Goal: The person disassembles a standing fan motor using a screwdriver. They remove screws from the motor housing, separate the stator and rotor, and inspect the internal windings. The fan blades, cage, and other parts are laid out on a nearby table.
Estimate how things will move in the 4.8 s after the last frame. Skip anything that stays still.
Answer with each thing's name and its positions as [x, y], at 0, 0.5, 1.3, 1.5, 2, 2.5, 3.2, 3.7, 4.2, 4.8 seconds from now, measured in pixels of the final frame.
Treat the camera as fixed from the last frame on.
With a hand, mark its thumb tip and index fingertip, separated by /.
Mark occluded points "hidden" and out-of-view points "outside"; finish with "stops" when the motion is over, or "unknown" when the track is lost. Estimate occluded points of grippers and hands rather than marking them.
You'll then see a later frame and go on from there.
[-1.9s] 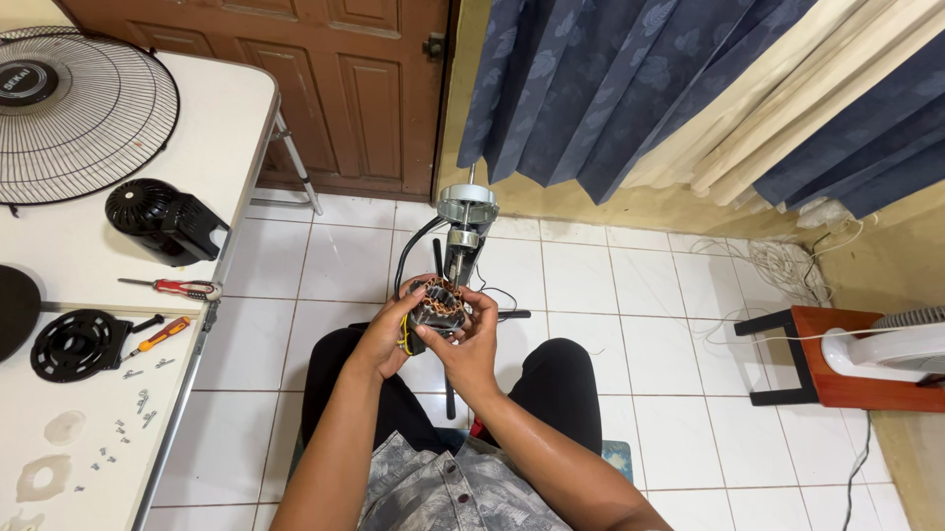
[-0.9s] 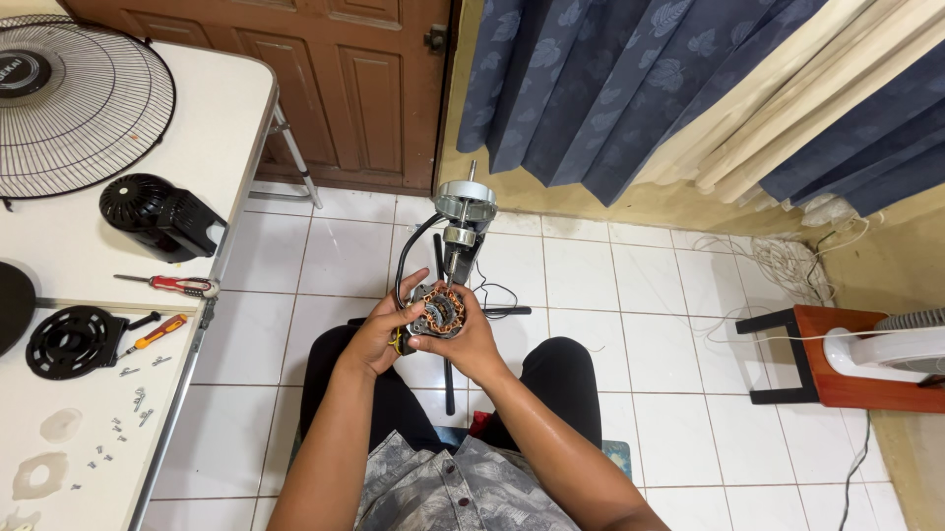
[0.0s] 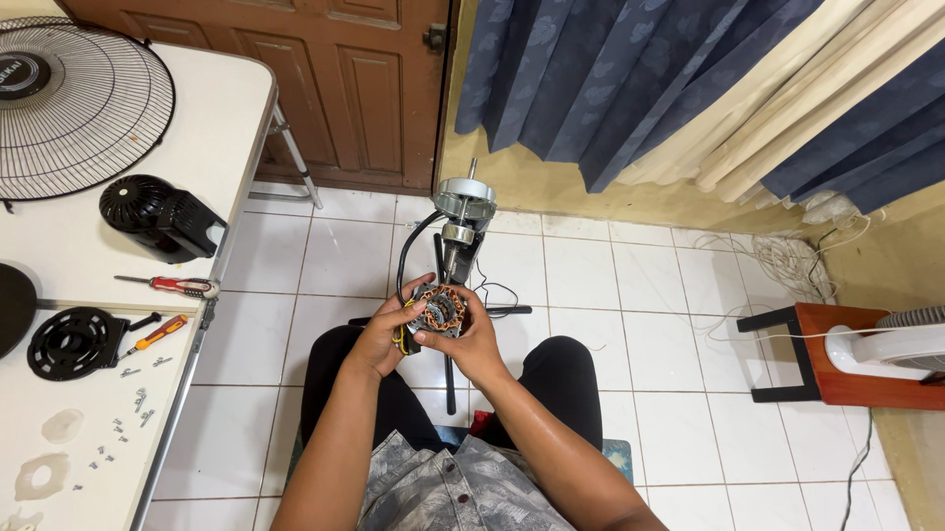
motor stator with copper windings: [440, 311] [446, 308] [448, 308] [450, 306] [453, 301] [440, 277] [441, 278] [443, 283] [445, 287] [445, 303]
grey capacitor with yellow wires: [408, 341] [413, 340] [416, 342] [416, 340] [416, 313] [394, 315] [406, 299] [409, 301] [410, 305] [416, 326]
left hand: [422, 302]/[433, 275] [423, 303]/[437, 280] [426, 317]/[439, 282] [427, 317]/[438, 280] [425, 306]/[421, 295] [394, 304]/[401, 291] [400, 295]/[400, 283] [407, 291]/[405, 282] [415, 295]/[406, 284] [418, 313]/[418, 302]
right hand: [416, 338]/[441, 291] [424, 331]/[448, 289] [426, 333]/[453, 290] [427, 331]/[452, 289] [431, 323]/[453, 285] [416, 297]/[439, 261] [416, 296]/[448, 262] [424, 300]/[451, 268] [428, 305]/[455, 272] [434, 323]/[451, 290]

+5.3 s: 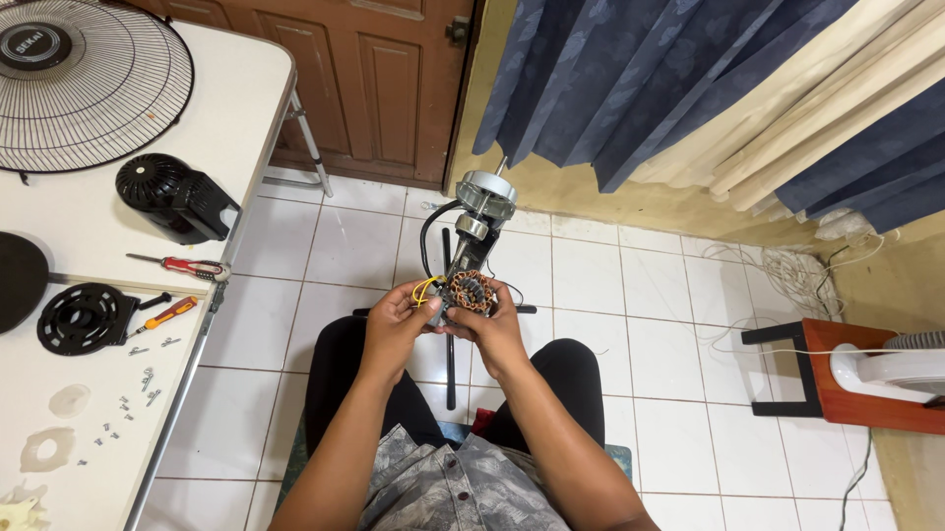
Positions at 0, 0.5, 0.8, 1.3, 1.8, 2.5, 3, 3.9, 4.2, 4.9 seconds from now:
motor stator with copper windings: [470, 294] [486, 290] [491, 291] [479, 293] [511, 275] [515, 279] [524, 278] [541, 262] [519, 269] [451, 262]
round silver motor end cover: hidden hidden hidden [452, 306] [483, 285] [489, 284] [498, 281] [519, 281] [510, 293] [484, 274]
grey capacitor with yellow wires: [436, 310] [449, 309] [440, 304] [424, 302] [450, 279] [460, 265] [435, 264] [463, 276] [456, 290] hidden
left hand: [434, 301]/[431, 285] [443, 325]/[444, 282] [426, 307]/[432, 279] [405, 304]/[409, 273] [440, 293]/[437, 256] [459, 267]/[455, 239] [423, 240]/[439, 229] [461, 289]/[469, 237] [492, 293]/[472, 245] [470, 270]/[452, 236]
right hand: [454, 311]/[474, 280] [471, 305]/[487, 279] [475, 308]/[490, 277] [458, 316]/[482, 276] [484, 301]/[517, 254] [486, 308]/[528, 254] [499, 309]/[535, 253] [539, 291]/[543, 240] [505, 298]/[532, 239] [455, 302]/[490, 231]

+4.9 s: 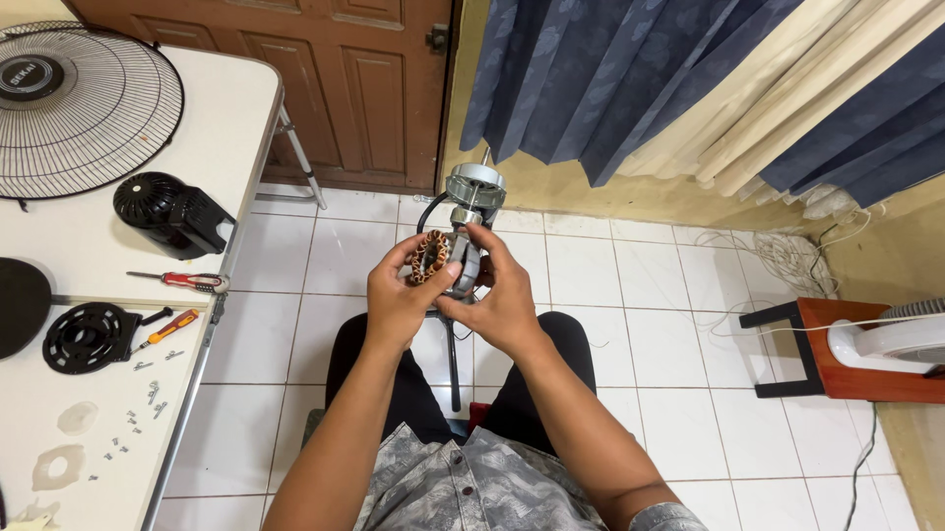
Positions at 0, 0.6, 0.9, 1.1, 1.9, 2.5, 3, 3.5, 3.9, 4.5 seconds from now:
motor stator with copper windings: [433, 260] [399, 271] [387, 273] [387, 280] [393, 273] [404, 257] [432, 260] [437, 263] [435, 269] [431, 272]
round silver motor end cover: [465, 268] [496, 277] [508, 277] [501, 282] [495, 293] [498, 288] [496, 289] [500, 296] [475, 299] [471, 299]
grey capacitor with yellow wires: hidden hidden [440, 315] [436, 325] [427, 318] [437, 280] hidden hidden hidden hidden
left hand: [452, 265]/[433, 235] [375, 268]/[406, 255] [360, 270]/[395, 260] [357, 277]/[394, 259] [377, 268]/[397, 261] [400, 256]/[403, 245] [443, 279]/[429, 231] [452, 275]/[422, 241] [458, 288]/[427, 250] [448, 266]/[405, 250]
right hand: [438, 298]/[468, 226] [478, 303]/[504, 242] [503, 293]/[506, 245] [498, 300]/[500, 246] [497, 273]/[488, 264] [499, 268]/[493, 260] [492, 267]/[487, 258] [494, 273]/[487, 268] [459, 272]/[456, 276] [457, 275]/[457, 273]

